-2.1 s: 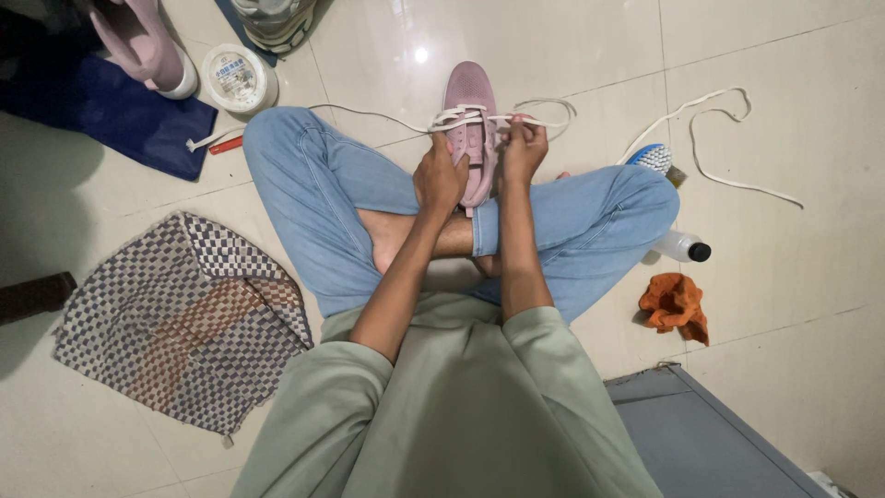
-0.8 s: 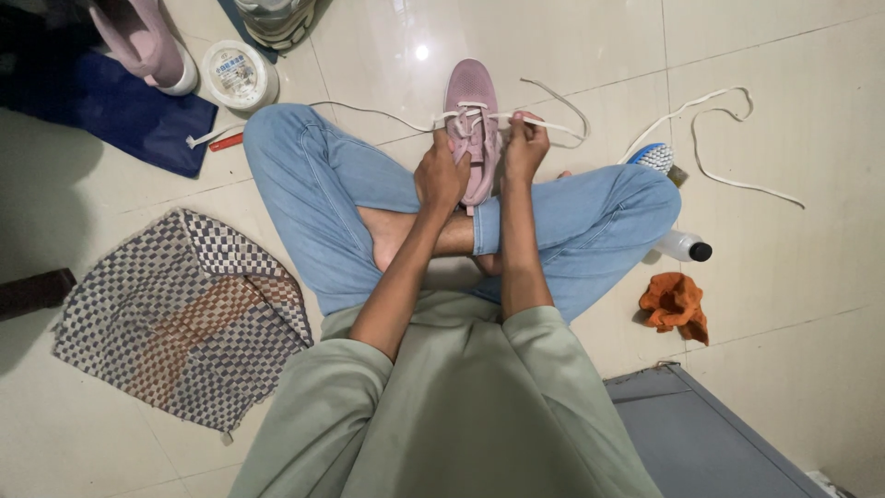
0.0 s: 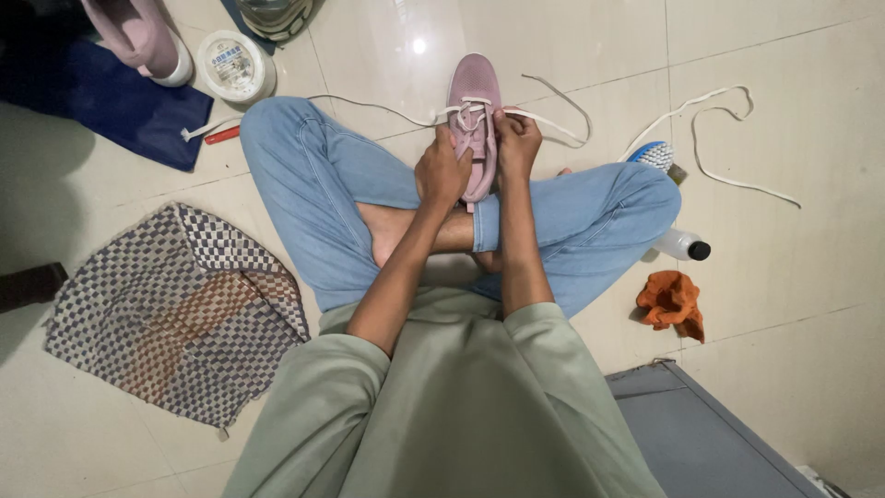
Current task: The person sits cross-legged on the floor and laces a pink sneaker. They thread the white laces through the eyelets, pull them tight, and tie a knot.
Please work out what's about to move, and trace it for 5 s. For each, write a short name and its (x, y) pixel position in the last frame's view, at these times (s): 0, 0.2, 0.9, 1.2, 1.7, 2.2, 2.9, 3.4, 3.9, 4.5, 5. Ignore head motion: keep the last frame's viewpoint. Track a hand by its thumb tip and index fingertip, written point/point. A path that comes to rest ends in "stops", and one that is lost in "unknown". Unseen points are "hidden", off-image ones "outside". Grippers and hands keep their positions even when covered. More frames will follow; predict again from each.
left hand: (469, 150)/(451, 143) (468, 150)/(452, 144) (470, 151)/(453, 143) (468, 151)/(452, 144) (467, 150)/(451, 143) (467, 150)/(451, 143) (467, 150)/(451, 143) (467, 149)/(451, 142) (468, 148)/(451, 144) (463, 104)/(453, 120) (462, 108)/(459, 120)

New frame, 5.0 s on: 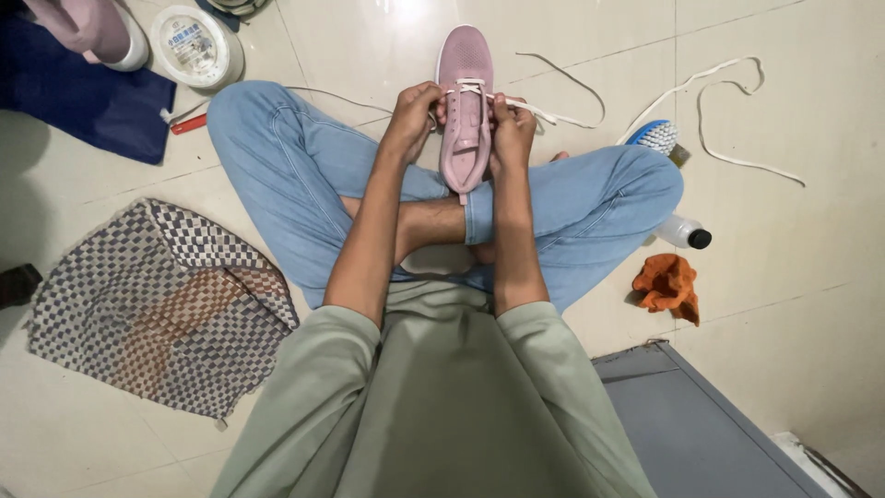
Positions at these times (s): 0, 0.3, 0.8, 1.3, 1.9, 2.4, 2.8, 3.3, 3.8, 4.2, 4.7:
white shoelace with frayed end: (469, 87) (468, 85) (473, 86) (467, 86) (464, 90) (455, 113) (458, 122) (466, 210) (504, 251) (505, 245) (500, 214)
left hand: (446, 89)/(443, 103) (448, 87)/(440, 107) (450, 90)/(446, 101) (426, 86)/(425, 99) (274, 66)/(286, 87) (72, 174)/(111, 196) (105, 295)/(149, 274) (270, 419)/(240, 410) (257, 491)/(233, 487) outside outside/(404, 475)
right hand: (499, 94)/(496, 102) (496, 92)/(495, 97) (504, 96)/(499, 103) (532, 102)/(525, 93) (570, 116)/(552, 102) (649, 119)/(641, 117) (598, 120)/(603, 108) (471, 128)/(483, 106) (490, 119)/(488, 114) (483, 118)/(483, 110) (469, 153)/(472, 134)

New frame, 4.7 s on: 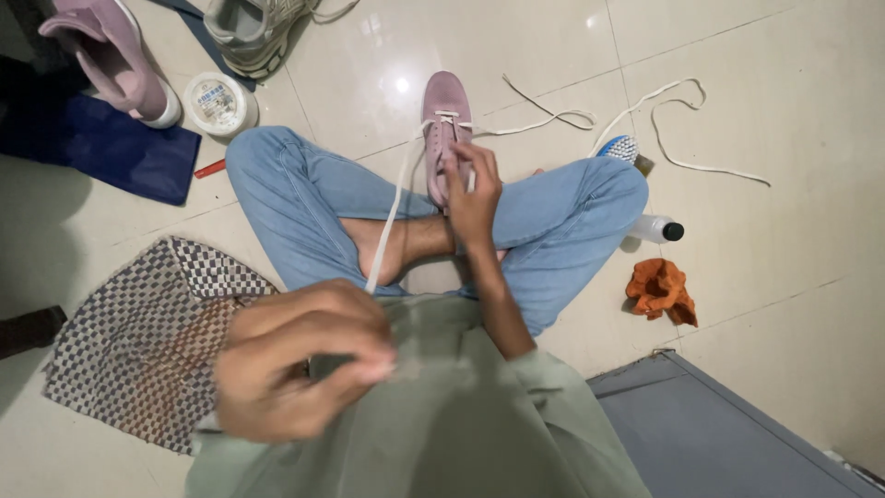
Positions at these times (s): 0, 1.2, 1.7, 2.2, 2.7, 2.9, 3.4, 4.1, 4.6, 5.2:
white shoelace with frayed end: (445, 119) (452, 104) (439, 106) (433, 98) (453, 121) (455, 127) (453, 129) (458, 126) (443, 127) (428, 119)
left hand: (386, 365)/(390, 351) (419, 217)/(420, 216) (375, 175)/(377, 173) (375, 166)/(388, 163) (455, 142)/(453, 139) (455, 147)/(456, 148) (455, 142)/(461, 143) (462, 140)/(472, 126) (441, 138)/(444, 133) (427, 131)/(421, 132)
right hand: (452, 163)/(452, 147) (575, 190)/(585, 186) (508, 167)/(519, 143) (446, 154)/(468, 112) (479, 150)/(472, 141) (480, 152)/(472, 145) (475, 153)/(468, 147) (479, 153)/(474, 140) (513, 140)/(514, 128) (564, 148)/(574, 144)

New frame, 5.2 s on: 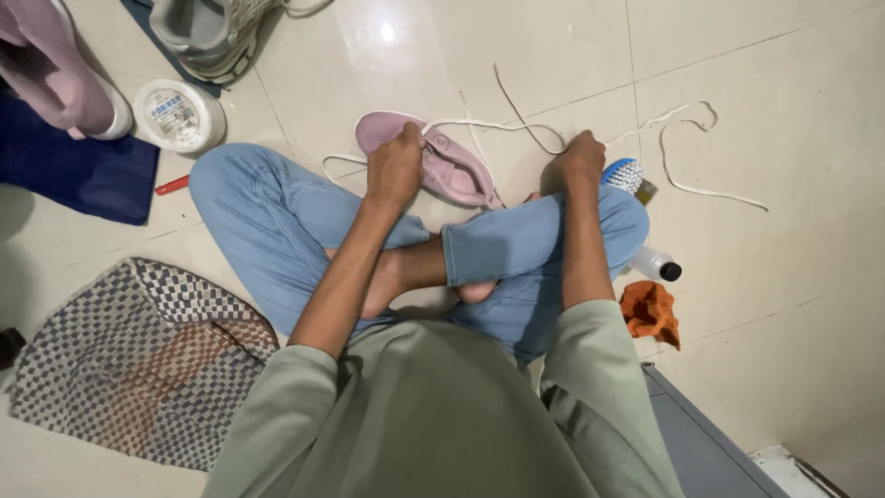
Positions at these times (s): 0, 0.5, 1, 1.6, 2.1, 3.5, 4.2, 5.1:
pink sneaker: (427, 158) (409, 152) (424, 158) stops
white shoelace with frayed end: (420, 130) (400, 129) (414, 136) stops
white shoelace: (698, 125) (649, 104) (673, 122) (681, 118) (681, 118) (625, 114) (623, 96) (617, 93)
left hand: (420, 144)/(412, 143) (395, 143)/(389, 139) (407, 149)/(401, 145) (416, 150)/(409, 148) (415, 149)/(408, 146) (422, 169)/(428, 165) stops
right hand: (564, 156)/(575, 151) (645, 139)/(650, 132) (666, 170)/(663, 157) (523, 204)/(530, 194) (532, 177)/(533, 177) (639, 258)/(670, 244) (546, 165)/(559, 149) (551, 151)/(560, 145)

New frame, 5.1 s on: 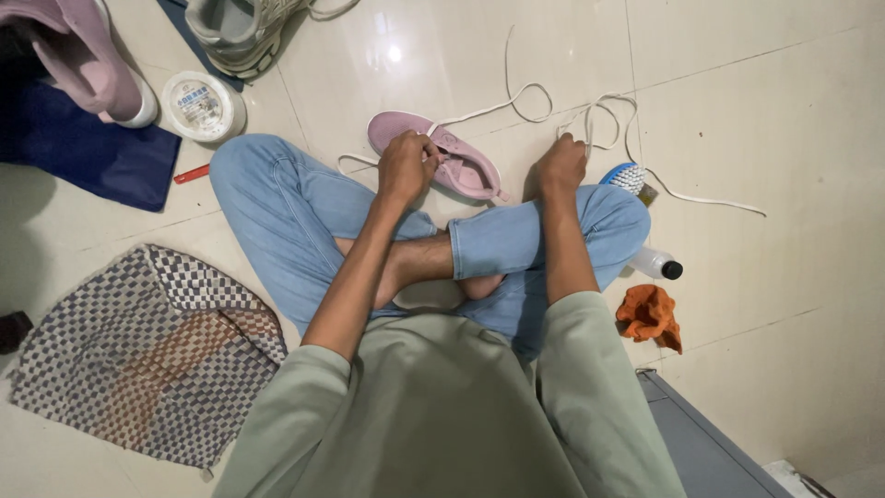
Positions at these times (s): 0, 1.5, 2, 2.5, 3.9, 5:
white shoelace with frayed end: (429, 131) (430, 133) (431, 137) (423, 157) stops
white shoelace: (619, 100) (594, 99) stops
left hand: (438, 160)/(434, 161) (427, 151)/(425, 138) (426, 156)/(430, 146) (426, 146)/(426, 148) (422, 153)/(427, 147) (427, 147)/(430, 148)
right hand: (556, 154)/(564, 148) (450, 167)/(447, 164) (437, 188)/(438, 185) (444, 155)/(444, 156) (445, 160)/(440, 158) (436, 157)/(440, 160)

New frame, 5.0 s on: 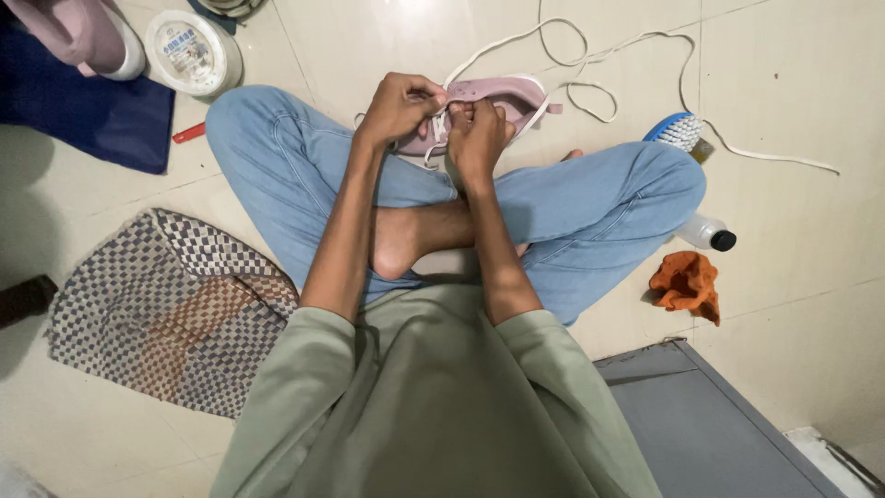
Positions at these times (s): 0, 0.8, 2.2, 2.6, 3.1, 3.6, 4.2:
left hand: (447, 100)/(449, 100) (448, 104)/(447, 106) (443, 107)/(451, 107) (448, 107)/(455, 111) (452, 113)/(455, 111) (454, 120)/(451, 111) (444, 108)/(450, 105)

